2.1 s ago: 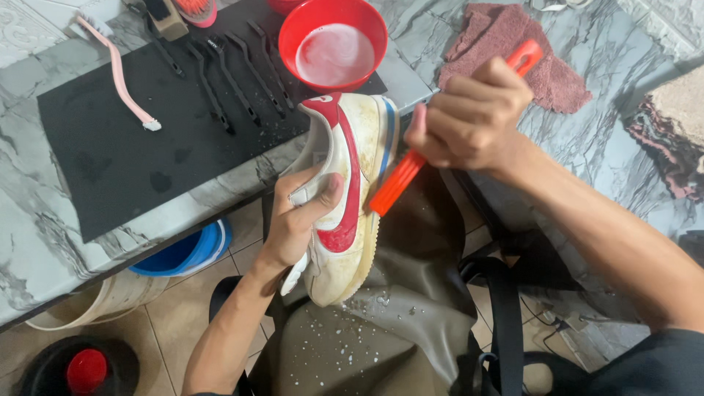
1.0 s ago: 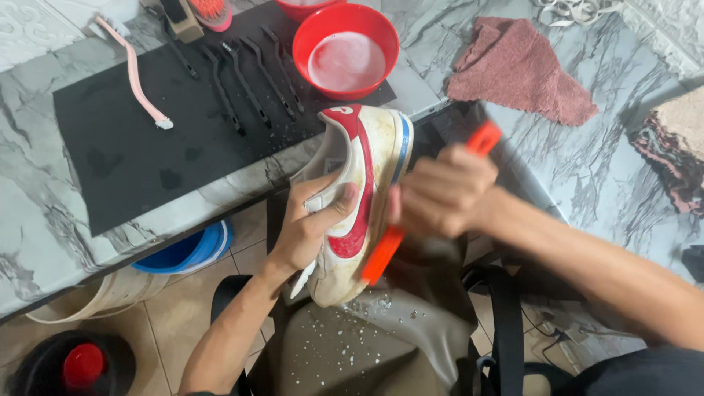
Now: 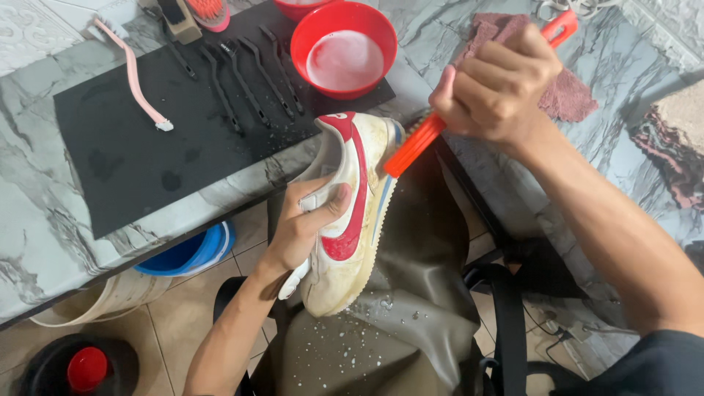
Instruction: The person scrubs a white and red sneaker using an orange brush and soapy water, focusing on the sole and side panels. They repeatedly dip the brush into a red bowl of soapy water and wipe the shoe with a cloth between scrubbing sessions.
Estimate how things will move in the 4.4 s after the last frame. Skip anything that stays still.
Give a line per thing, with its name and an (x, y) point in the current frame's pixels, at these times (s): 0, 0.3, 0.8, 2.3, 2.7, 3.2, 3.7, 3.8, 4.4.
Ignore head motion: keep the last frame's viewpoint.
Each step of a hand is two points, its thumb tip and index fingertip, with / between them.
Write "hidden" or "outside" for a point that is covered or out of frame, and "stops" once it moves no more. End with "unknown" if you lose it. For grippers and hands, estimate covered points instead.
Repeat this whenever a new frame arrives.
white and red sneaker: (348, 212) (350, 213) (351, 214) (349, 214) (351, 207) (341, 196) (330, 193) (325, 191) (308, 180)
long-handled orange brush: (479, 96) (481, 94) (438, 164) (471, 105) (412, 214) (455, 107) outside outside outside
left hand: (351, 195)/(371, 189) (354, 198)/(373, 189) (371, 195)/(383, 205) (361, 195)/(378, 195) (358, 189)/(368, 207) (336, 186)/(351, 163) (316, 192)/(341, 176) (311, 188)/(335, 175) (293, 175)/(319, 163)
right hand: (460, 71)/(477, 113) (456, 73)/(480, 115) (413, 160)/(432, 173) (435, 90)/(470, 127) (383, 197)/(414, 209) (435, 73)/(460, 122) outside outside outside

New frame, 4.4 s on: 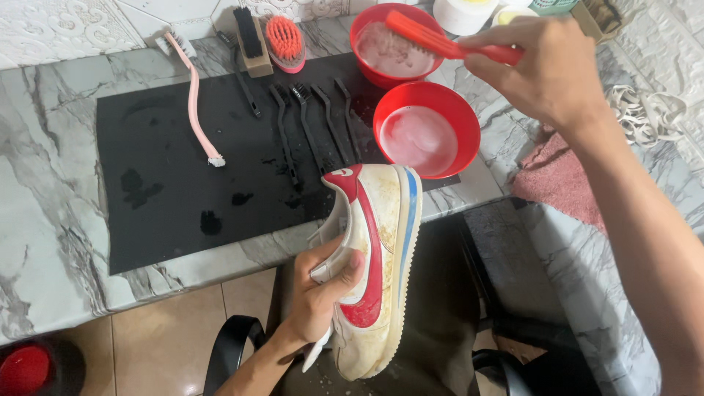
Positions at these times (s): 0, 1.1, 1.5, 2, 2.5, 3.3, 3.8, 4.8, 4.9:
white and red sneaker: (372, 267) (395, 289) (437, 324) (442, 337) (454, 321) (434, 330) (442, 321) (435, 315) (436, 315)
long-handled orange brush: (475, 49) (569, 240) (541, 302) (544, 274) (566, 250) (545, 262) (518, 299) (526, 264) (562, 225)
left hand: (362, 263)/(382, 246) (393, 279)/(404, 254) (454, 316)/(463, 307) (474, 316)/(474, 334) (483, 296)/(474, 318) (453, 312)/(456, 305) (467, 306)/(466, 318) (447, 297)/(455, 277) (449, 297)/(457, 273)
right hand: (471, 68)/(465, 52) (532, 219)/(555, 253) (533, 265)/(540, 293) (517, 268)/(529, 284) (528, 251)/(545, 271) (529, 241)/(541, 271) (502, 275)/(514, 295) (517, 236)/(525, 267) (539, 208)/(539, 242)

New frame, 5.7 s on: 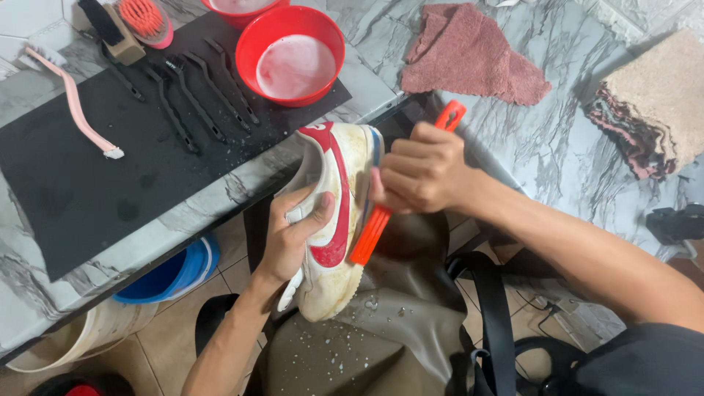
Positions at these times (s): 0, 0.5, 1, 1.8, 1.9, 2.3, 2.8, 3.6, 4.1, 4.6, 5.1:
white and red sneaker: (333, 220) (324, 214) (320, 219) (317, 220) (315, 219) (318, 221) (321, 229) (298, 224) (294, 224) (307, 218) (326, 209)
long-handled orange brush: (406, 184) (403, 188) (422, 148) (395, 218) (425, 147) (399, 223) (437, 124) outside (360, 61) stops
dusty pink cloth: (470, 56) (470, 56) (470, 56) (470, 56) (470, 56) (470, 56) (470, 56) (470, 56) (470, 56) (460, 59) (364, 141)
left hand: (325, 196)/(338, 169) (322, 192)/(334, 176) (308, 198)/(324, 189) (305, 202)/(317, 205) (305, 203)/(321, 206) (311, 198)/(329, 205) (335, 211)/(340, 240) (283, 213)/(300, 188) (276, 209)/(291, 184) (291, 194)/(307, 173) (324, 176)/(338, 182)
right hand: (383, 169)/(412, 180) (373, 182)/(404, 201) (387, 160)/(414, 177) (369, 197)/(400, 211) (386, 158)/(415, 177) (371, 213)/(402, 223) (405, 129)/(430, 152) (422, 2)/(426, 6) (372, 41)/(387, 48) (460, 90)/(495, 51) (385, 174)/(376, 149)

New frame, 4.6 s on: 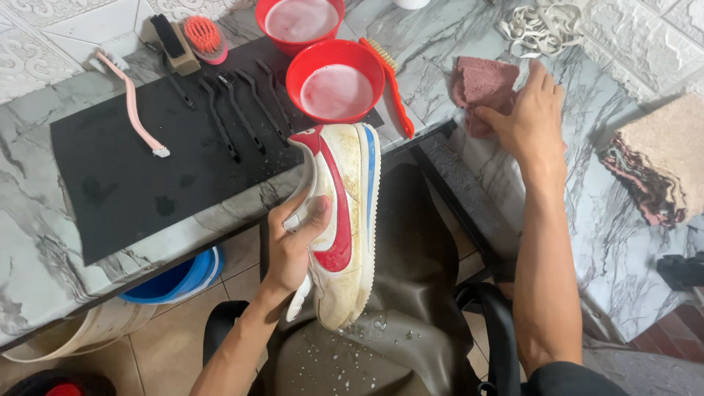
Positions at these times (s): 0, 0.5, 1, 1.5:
white and red sneaker: (339, 223) (360, 216) (348, 212) (329, 203)
dusty pink cloth: (488, 93) (425, 157) (476, 174) (447, 235)
left hand: (329, 199)/(343, 182) (362, 185)/(373, 192) (354, 188)/(362, 195) (328, 186)/(342, 180)
right hand: (482, 121)/(517, 88) (413, 190)/(407, 167) (456, 186)/(446, 163) (446, 203)/(426, 196)

